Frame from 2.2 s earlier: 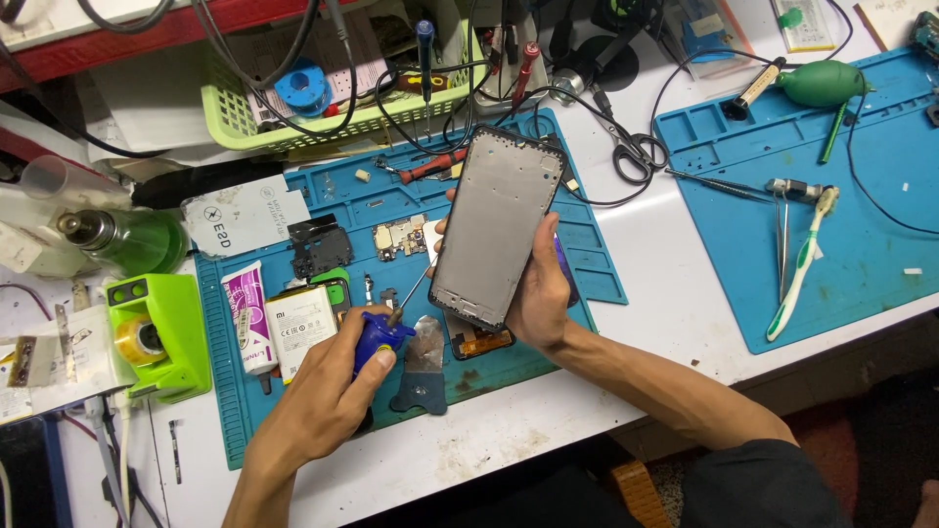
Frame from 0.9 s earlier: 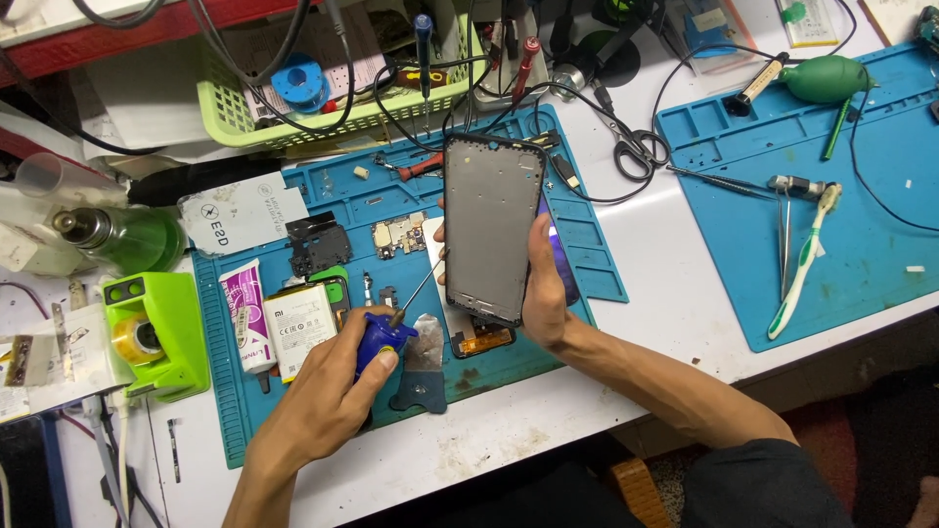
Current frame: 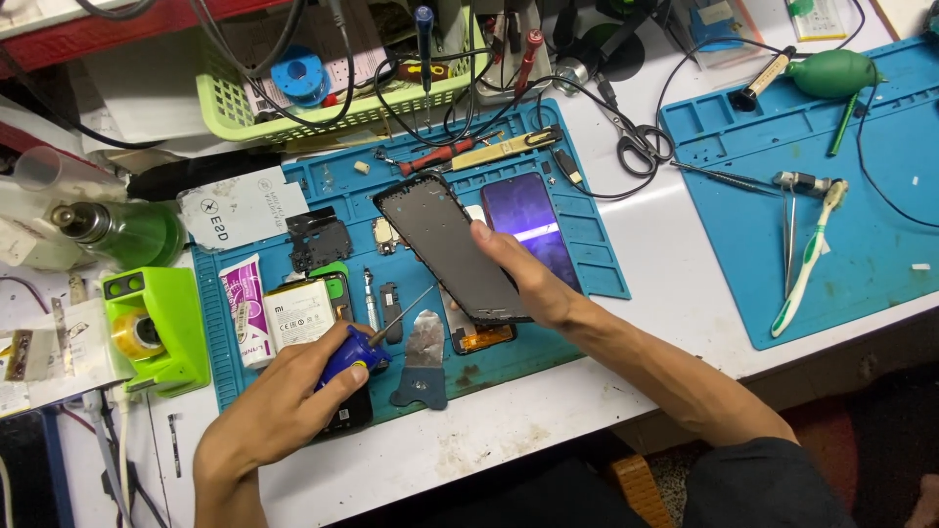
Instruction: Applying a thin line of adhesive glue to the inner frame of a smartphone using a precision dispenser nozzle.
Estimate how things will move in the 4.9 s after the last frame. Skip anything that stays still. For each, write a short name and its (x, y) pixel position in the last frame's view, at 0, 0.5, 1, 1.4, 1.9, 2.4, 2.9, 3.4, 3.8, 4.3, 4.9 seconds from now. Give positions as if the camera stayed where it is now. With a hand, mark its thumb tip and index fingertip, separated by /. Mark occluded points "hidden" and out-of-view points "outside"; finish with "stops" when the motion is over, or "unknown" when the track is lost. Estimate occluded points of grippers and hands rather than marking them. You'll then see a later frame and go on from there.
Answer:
blue glue tool with thin metal tip: (346, 365) (344, 362) (346, 361) (350, 357) (342, 352) (343, 352) (343, 350) (340, 346) (339, 346) stops
left hand: (363, 365)/(353, 324) (366, 357)/(363, 334) (368, 359)/(369, 349) (371, 356)/(370, 342) (363, 352)/(366, 335) (362, 354)/(362, 336) (362, 351)/(369, 336) (357, 346)/(367, 334) (356, 345)/(367, 329) (351, 342)/(360, 326) (347, 340)/(352, 316)
right hand: (477, 227)/(428, 263) (464, 244)/(445, 219) (463, 242)/(415, 224) (468, 233)/(421, 236) (472, 233)/(429, 221) (471, 234)/(433, 221) (476, 224)/(429, 229) (474, 226)/(424, 233) (479, 227)/(434, 221) (477, 224)/(421, 238) (480, 220)/(419, 244)

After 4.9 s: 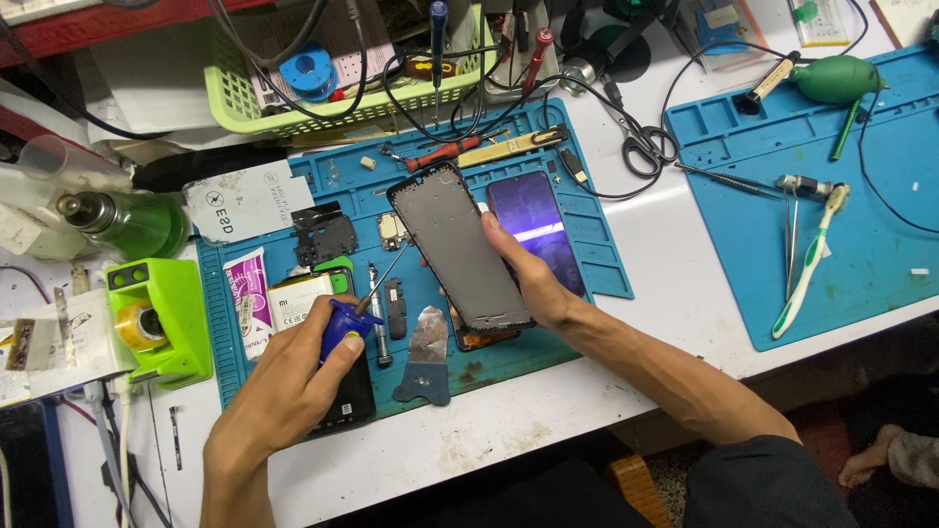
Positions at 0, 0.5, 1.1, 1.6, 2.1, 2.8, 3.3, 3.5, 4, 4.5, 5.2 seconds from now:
gray and black smartphone frame: (459, 246) (458, 249) (457, 252) (456, 258) (458, 261) (469, 294) (463, 337) (458, 335) (420, 236) (457, 228) (502, 187)
blue glue tool with thin metal tip: (340, 334) (332, 332) (329, 329) (321, 327) (318, 327) (293, 338) (316, 337) (330, 334) (326, 326) (375, 339) (365, 350)
left hand: (353, 334)/(358, 311) (349, 329)/(348, 317) (347, 329)/(342, 331) (339, 328)/(337, 328) (336, 328)/(335, 316) (315, 343)/(308, 313) (352, 317)/(335, 285) (375, 321)/(348, 280) (355, 297)/(324, 264) (406, 314)/(400, 286) (392, 347)/(387, 337)
right hand: (489, 216)/(426, 240) (488, 216)/(425, 239) (486, 223)/(434, 233) (483, 222)/(421, 236) (484, 211)/(411, 237) (477, 238)/(426, 308) (467, 249)/(457, 335) (443, 235)/(426, 354) (455, 299)/(432, 227) (442, 246)/(427, 223) (529, 223)/(465, 189)

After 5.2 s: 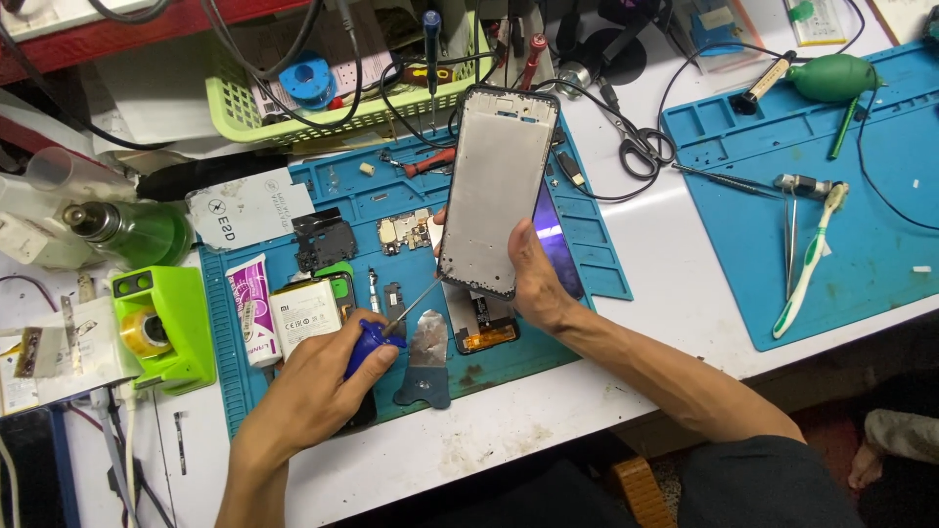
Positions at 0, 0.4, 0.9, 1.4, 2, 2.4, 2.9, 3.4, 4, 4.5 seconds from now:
gray and black smartphone frame: (497, 191) (484, 194) (468, 203) (459, 211) (455, 215) (452, 221) stops
right hand: (523, 226)/(462, 193) (541, 215)/(450, 211) (529, 208)/(443, 212) (516, 211)/(437, 220) (508, 214)/(433, 220) (504, 217)/(433, 220) (502, 221)/(432, 223) (499, 224)/(432, 226) stops

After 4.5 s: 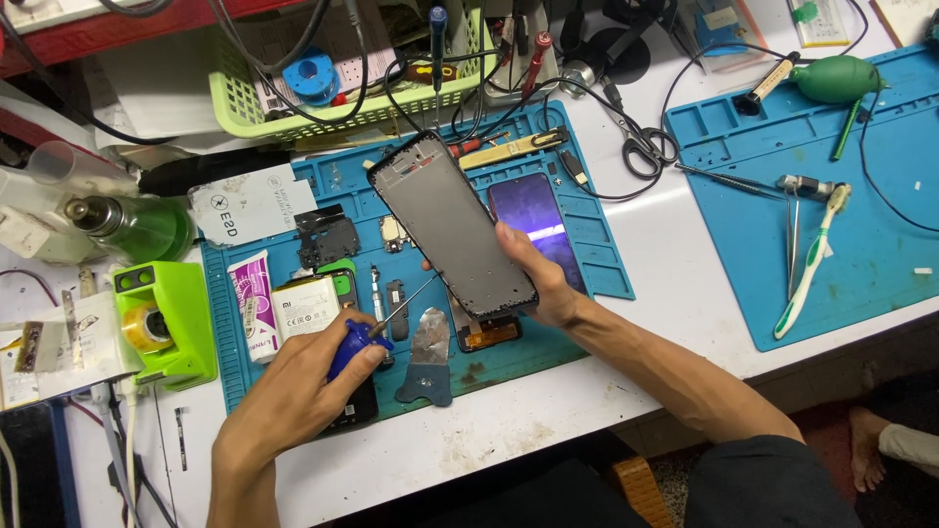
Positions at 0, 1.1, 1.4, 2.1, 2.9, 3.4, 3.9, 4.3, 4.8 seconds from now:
blue glue tool with thin metal tip: (352, 349) (339, 346) (337, 345) (337, 346) (334, 345) (335, 345) (331, 344) (327, 343) (324, 341)
left hand: (378, 349)/(379, 339) (366, 344)/(365, 336) (362, 343)/(362, 331) (364, 343)/(363, 333) (360, 342)/(361, 332) (362, 343)/(361, 333) (358, 342)/(358, 332) (353, 338)/(354, 327) (349, 338)/(351, 325)
right hand: (500, 228)/(435, 230) (498, 235)/(438, 244) stops

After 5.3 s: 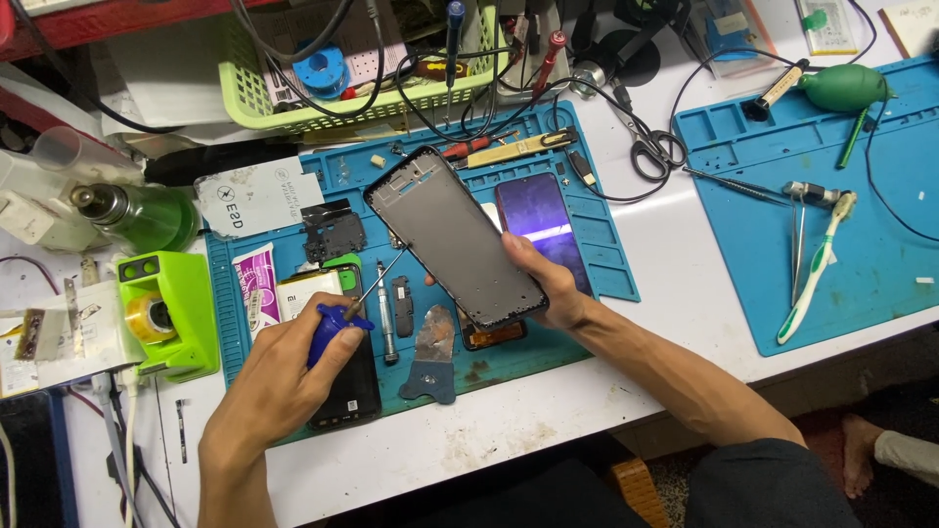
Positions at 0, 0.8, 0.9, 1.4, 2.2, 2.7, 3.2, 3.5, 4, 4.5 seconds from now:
gray and black smartphone frame: (455, 236) (456, 238) (455, 238) (455, 239) (454, 245) (455, 244) (451, 250) stops
blue glue tool with thin metal tip: (327, 334) (324, 335) (323, 334) (320, 335) (319, 335) (315, 336) (306, 335) (303, 333) (294, 333) (285, 332)
left hand: (355, 334)/(356, 317) (352, 333)/(353, 320) (351, 332)/(353, 318) (347, 331)/(347, 317) (346, 332)/(348, 316) (344, 333)/(346, 315) (332, 331)/(335, 314) (327, 330)/(329, 309) (319, 329)/(320, 311) (313, 329)/(309, 308)
right hand: (508, 237)/(438, 242) (511, 238)/(440, 247) (511, 240)/(439, 249) (510, 240)/(443, 252) (511, 244)/(450, 262) (510, 245)/(453, 267) (511, 248)/(451, 266) (504, 254)/(445, 271) (506, 249)/(441, 268) (510, 241)/(440, 263)

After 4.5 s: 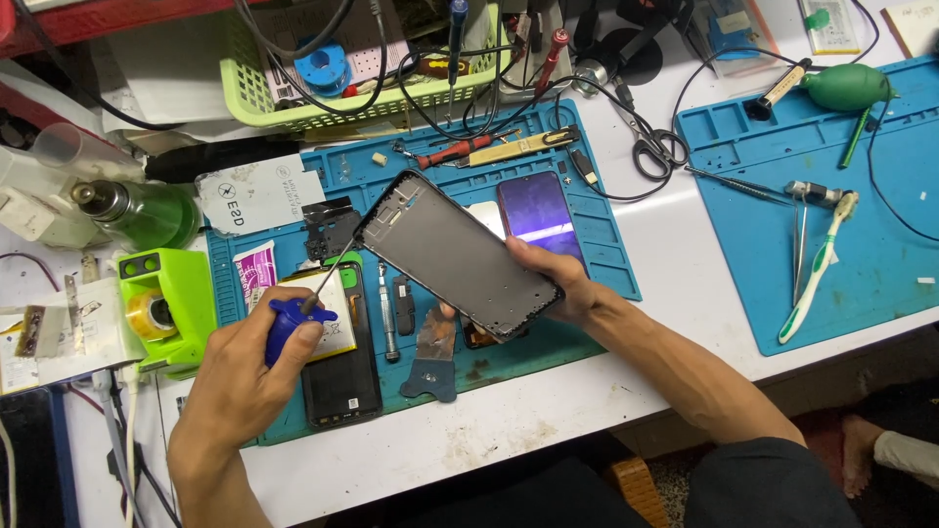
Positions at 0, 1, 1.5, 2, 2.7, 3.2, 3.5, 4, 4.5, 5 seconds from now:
gray and black smartphone frame: (458, 254) (468, 278) (466, 266) (470, 256) (471, 263) (472, 272) (469, 278) (465, 285) (459, 290) (448, 284)
blue glue tool with thin metal tip: (286, 330) (290, 339) (290, 334) (289, 333) (288, 337) (290, 339) (292, 339) (294, 336) (295, 335) (305, 325)
left hand: (314, 327)/(310, 306) (326, 341)/(317, 320) (320, 330)/(314, 315) (316, 330)/(312, 315) (320, 336)/(313, 314) (323, 338)/(316, 318) (324, 338)/(317, 318) (325, 334)/(318, 314) (326, 334)/(318, 314) (334, 320)/(320, 298)
right hand: (512, 239)/(441, 261) (503, 244)/(476, 281) (505, 232)/(481, 274) (512, 224)/(472, 262) (511, 230)/(474, 266) (513, 239)/(485, 272) (506, 247)/(483, 281) (497, 260)/(469, 296) (491, 263)/(464, 298) (484, 260)/(452, 295)

